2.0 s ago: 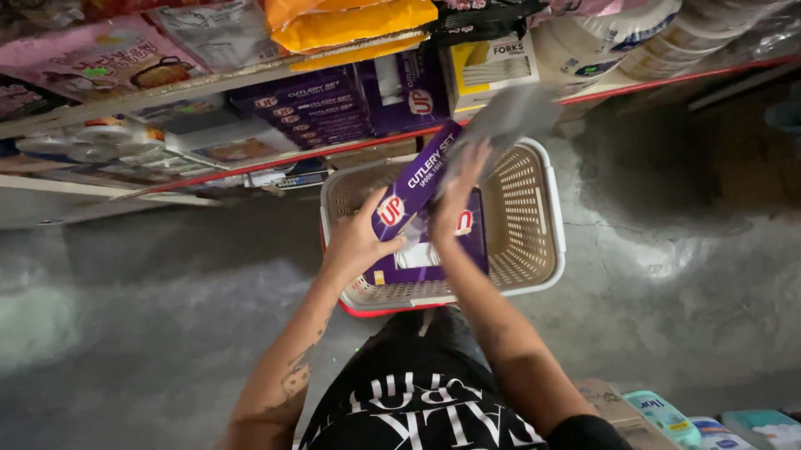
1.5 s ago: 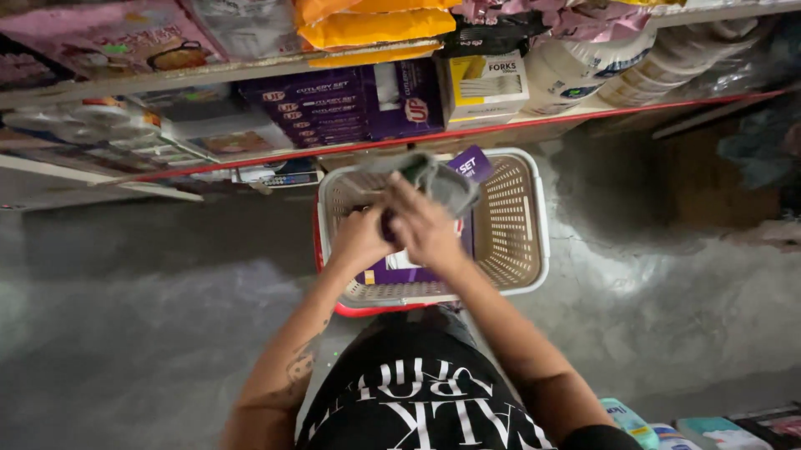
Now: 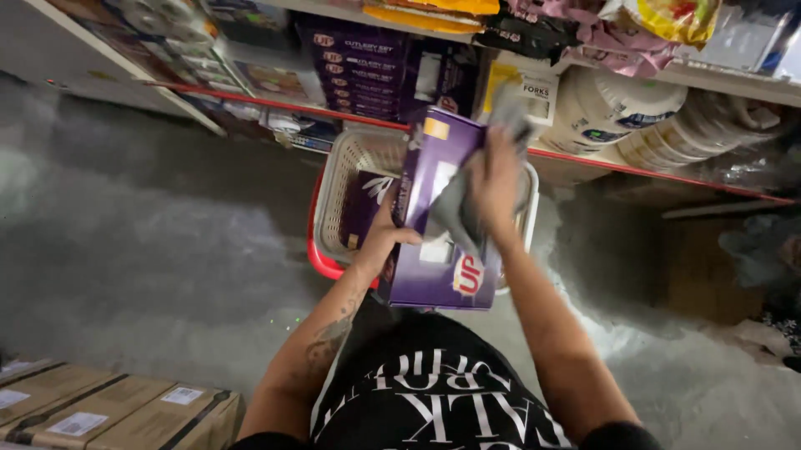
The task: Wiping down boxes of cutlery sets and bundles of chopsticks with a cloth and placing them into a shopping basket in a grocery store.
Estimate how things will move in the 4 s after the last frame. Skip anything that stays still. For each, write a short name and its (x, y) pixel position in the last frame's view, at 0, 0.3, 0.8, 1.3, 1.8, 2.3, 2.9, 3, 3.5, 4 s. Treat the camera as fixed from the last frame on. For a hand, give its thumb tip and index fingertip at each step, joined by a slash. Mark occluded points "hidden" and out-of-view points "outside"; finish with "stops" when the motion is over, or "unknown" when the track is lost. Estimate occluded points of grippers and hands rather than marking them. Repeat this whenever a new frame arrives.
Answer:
purple cutlery set box: (444, 210) (481, 227) (435, 204) (469, 154) (463, 113) (450, 98) (451, 106) (452, 104) (447, 111) (445, 115)
gray cloth: (473, 188) (451, 167) (473, 262) (501, 216) (498, 157) (478, 125) (473, 136) (473, 134) (467, 133) (461, 131)
left hand: (416, 235)/(408, 178) (441, 244)/(426, 190) (403, 218)/(392, 182) (423, 165)/(423, 153) (427, 110)/(428, 103) (424, 105)/(424, 92) (424, 133)/(406, 108) (426, 131)/(409, 108) (419, 116)/(405, 105) (417, 127)/(412, 119)
right hand: (473, 157)/(483, 134) (426, 137)/(426, 117) (493, 220)/(498, 202) (533, 196)/(518, 191) (525, 132)/(510, 138) (513, 105)/(499, 106) (497, 122)/(499, 112) (499, 121)/(498, 110) (498, 127)/(493, 119) (488, 124)/(480, 115)

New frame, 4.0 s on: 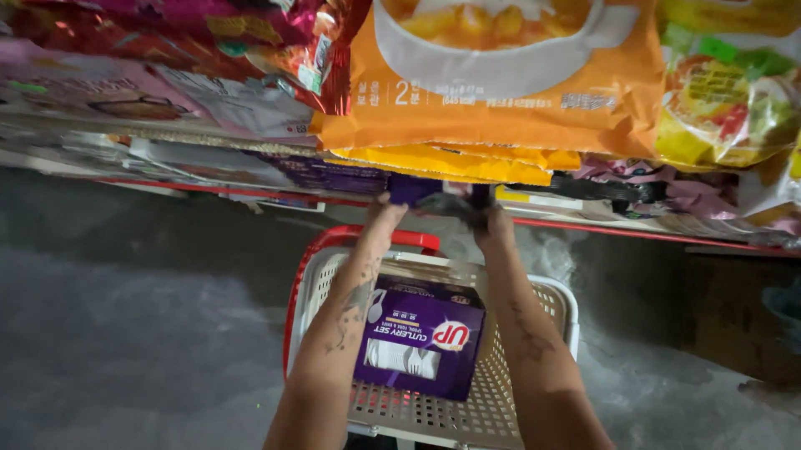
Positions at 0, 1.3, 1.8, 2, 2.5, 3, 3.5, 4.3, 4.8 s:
purple cutlery set box: (436, 191) (429, 183) (430, 189) (429, 186) (424, 186) (423, 188) (424, 183) (418, 181) (418, 181)
purple cutlery set box: (413, 340) (413, 340) (413, 340) (413, 340) (413, 340) (413, 340) (413, 340) (413, 340) (373, 340)
gray cloth: (456, 207) (461, 225) (449, 240) (450, 236) (445, 235) (446, 239) (447, 202) (433, 215) (431, 321)
left hand: (405, 207)/(400, 196) (394, 213)/(399, 187) (429, 210)/(420, 200) (415, 220)/(407, 207) (427, 198)/(416, 196) (432, 206)/(413, 199) (426, 188)/(424, 184) (427, 218)/(419, 204) (331, 328)/(304, 305)
right hand: (486, 199)/(476, 189) (457, 208)/(462, 201) (435, 229)/(430, 199) (435, 228)/(428, 196) (442, 232)/(430, 200) (444, 236)/(430, 206) (436, 200)/(442, 189) (431, 205)/(434, 175) (421, 339)/(447, 320)

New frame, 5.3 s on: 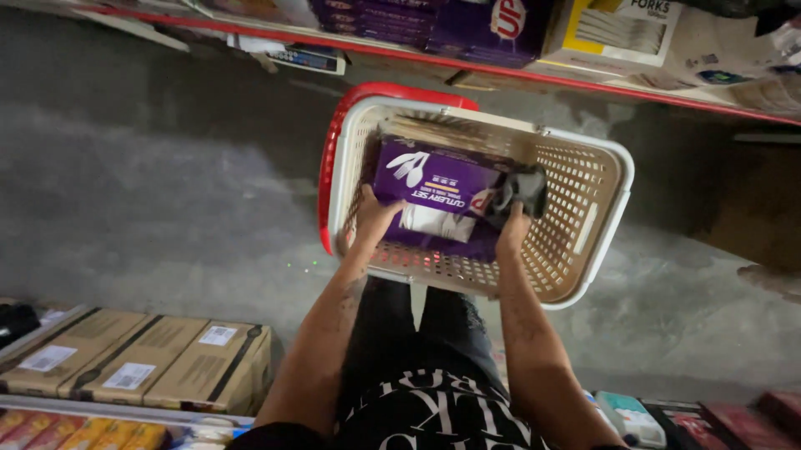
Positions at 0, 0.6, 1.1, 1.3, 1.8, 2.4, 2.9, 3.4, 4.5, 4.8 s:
purple cutlery set box: (441, 200) (461, 206) (482, 222) (476, 224) (491, 207) (483, 184) (468, 167) (457, 161) (451, 173) (456, 218)
gray cloth: (518, 194) (518, 166) (512, 161) (546, 162) (579, 95) (614, 109) (581, 124) (586, 121) (501, 159) (476, 191)
left hand: (402, 201)/(369, 185) (462, 234)/(441, 185) (477, 260)/(454, 191) (474, 274)/(455, 211) (483, 272)/(465, 204) (485, 264)/(451, 194) (439, 267)/(409, 198) (403, 256)/(384, 185) (454, 218)/(450, 151) (439, 242)/(463, 217)
right hand: (520, 200)/(510, 204) (504, 185)/(503, 183) (514, 191)/(524, 159) (561, 163)/(570, 134) (582, 148)/(596, 117) (570, 163)/(590, 124) (596, 87)/(571, 78) (584, 123)/(568, 108) (532, 168)/(517, 168) (483, 205)/(476, 195)

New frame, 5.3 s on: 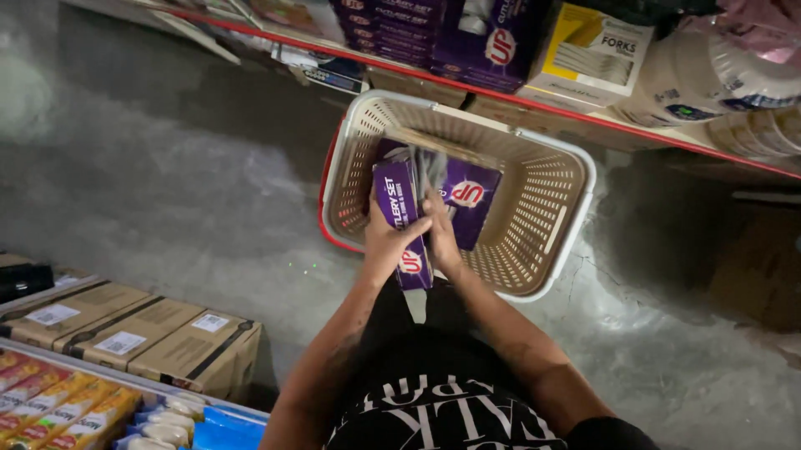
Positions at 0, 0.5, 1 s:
purple cutlery set box: (403, 219) (388, 217) (442, 185)
gray cloth: (429, 172) (415, 189) (512, 203)
left hand: (421, 219)/(382, 176) (401, 213)/(380, 185) (442, 279)/(464, 233)
right hand: (429, 203)/(427, 182) (432, 207)/(423, 192) (510, 169)/(487, 154)

